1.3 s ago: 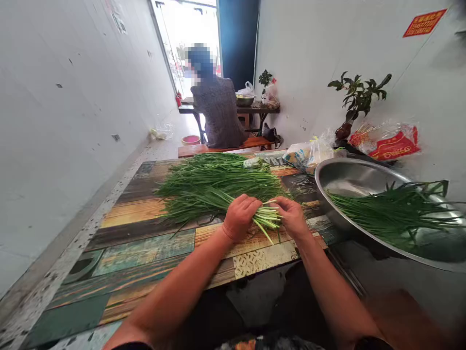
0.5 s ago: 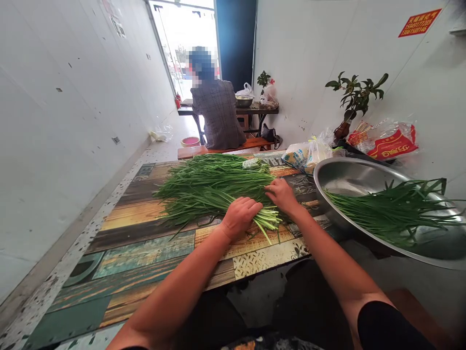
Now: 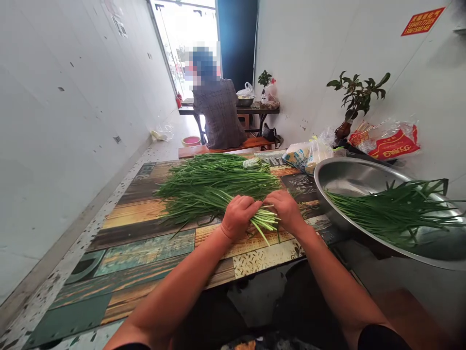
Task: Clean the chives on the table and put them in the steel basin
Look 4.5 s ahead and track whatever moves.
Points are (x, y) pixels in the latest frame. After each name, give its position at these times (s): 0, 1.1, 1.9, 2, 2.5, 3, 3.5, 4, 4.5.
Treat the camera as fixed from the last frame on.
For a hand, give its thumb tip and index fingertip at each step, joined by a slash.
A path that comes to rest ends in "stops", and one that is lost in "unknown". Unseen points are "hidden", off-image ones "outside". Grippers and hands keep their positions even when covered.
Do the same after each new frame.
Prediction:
left hand: (260, 208)/(261, 204) (254, 207)/(261, 203) (257, 208)/(260, 205) (258, 208)/(261, 205) (262, 209)/(262, 205) (260, 210)/(259, 207) (264, 217)/(268, 203) (267, 222)/(269, 208) (268, 224)/(268, 208)
right hand: (265, 204)/(262, 204) (278, 193)/(279, 199) (276, 189)/(276, 190) (272, 188)/(270, 189) (275, 193)/(274, 194) (286, 196)/(288, 194) (278, 209)/(277, 208) (270, 212)/(266, 210) (280, 209)/(279, 219)

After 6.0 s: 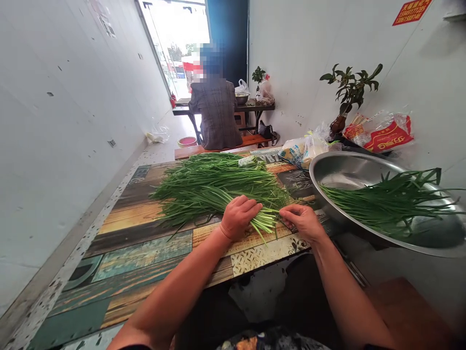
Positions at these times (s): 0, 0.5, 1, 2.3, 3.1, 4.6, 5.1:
left hand: (259, 215)/(262, 207) (257, 212)/(263, 205) (260, 216)/(263, 207) (253, 206)/(257, 202) (248, 201)/(248, 195) (258, 211)/(257, 207) (251, 203)/(253, 197)
right hand: (279, 213)/(280, 215) (291, 198)/(290, 213) (276, 199)/(286, 213) (285, 199)/(291, 210) (267, 204)/(268, 202) (265, 207)/(263, 210) (271, 194)/(269, 184)

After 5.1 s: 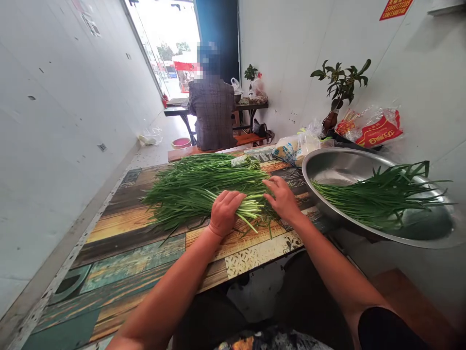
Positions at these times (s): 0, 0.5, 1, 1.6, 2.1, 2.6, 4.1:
left hand: (244, 203)/(246, 197) (252, 209)/(251, 199) (251, 209)/(250, 203) (249, 212)/(255, 206) (249, 211)/(254, 205) stops
right hand: (265, 193)/(262, 183) (258, 201)/(256, 203) (258, 204)/(258, 206) (253, 204)/(257, 211) (266, 189)/(266, 200) (267, 184)/(268, 199) (259, 192)/(256, 194)

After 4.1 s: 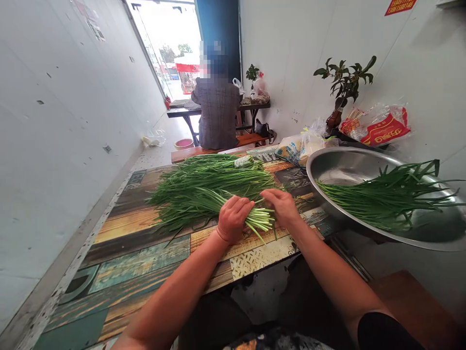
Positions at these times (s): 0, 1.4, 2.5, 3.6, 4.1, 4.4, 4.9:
thick bunch of green chives: (224, 204) (221, 204) (221, 205) (233, 191) (240, 183) (317, 136) (373, 183)
left hand: (253, 212)/(256, 204) (248, 207)/(253, 202) (253, 210)/(255, 206) (275, 189)/(286, 175) (273, 173)/(269, 170) (270, 178)/(252, 147) (228, 191)/(228, 184)
right hand: (263, 193)/(261, 195) (263, 198)/(264, 202) (253, 202)/(261, 211) (197, 190)/(196, 174) unknown

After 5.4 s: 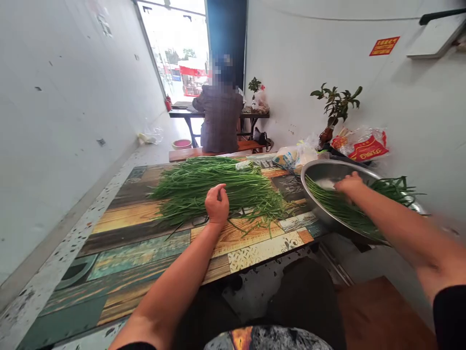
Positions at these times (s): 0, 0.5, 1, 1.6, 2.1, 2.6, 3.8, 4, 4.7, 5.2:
left hand: (222, 190)/(225, 185) (218, 189)/(221, 185) (235, 193)/(236, 185) (240, 195)/(240, 191) (239, 195)/(240, 193) (246, 197)/(248, 189) (250, 199)/(249, 200) (250, 199)/(249, 200) (242, 196)/(244, 191) (247, 199)/(248, 191)
right hand: (333, 162)/(337, 176) (258, 183)/(260, 177) (246, 198)/(246, 188) (276, 175)/(269, 175) (262, 190)/(260, 187) (258, 192)/(257, 190) (256, 198)/(252, 199) (259, 186)/(255, 189) (267, 190)/(264, 189) (261, 192)/(259, 193)

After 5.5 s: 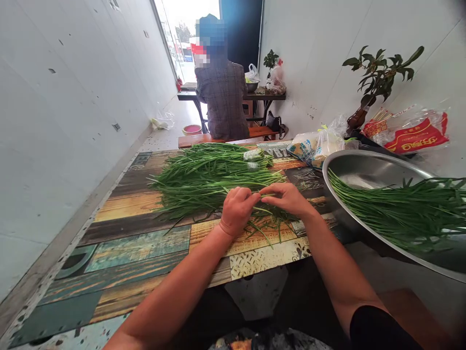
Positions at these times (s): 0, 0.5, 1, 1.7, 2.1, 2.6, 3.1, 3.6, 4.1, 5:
right hand: (262, 198)/(259, 194) (273, 194)/(277, 198) (276, 195)/(282, 198) (264, 195)/(275, 205) (272, 190)/(273, 189) (261, 195)/(261, 195) (282, 174)/(280, 177) (262, 198)/(259, 191) (264, 186)/(261, 189) (262, 215)/(264, 218)

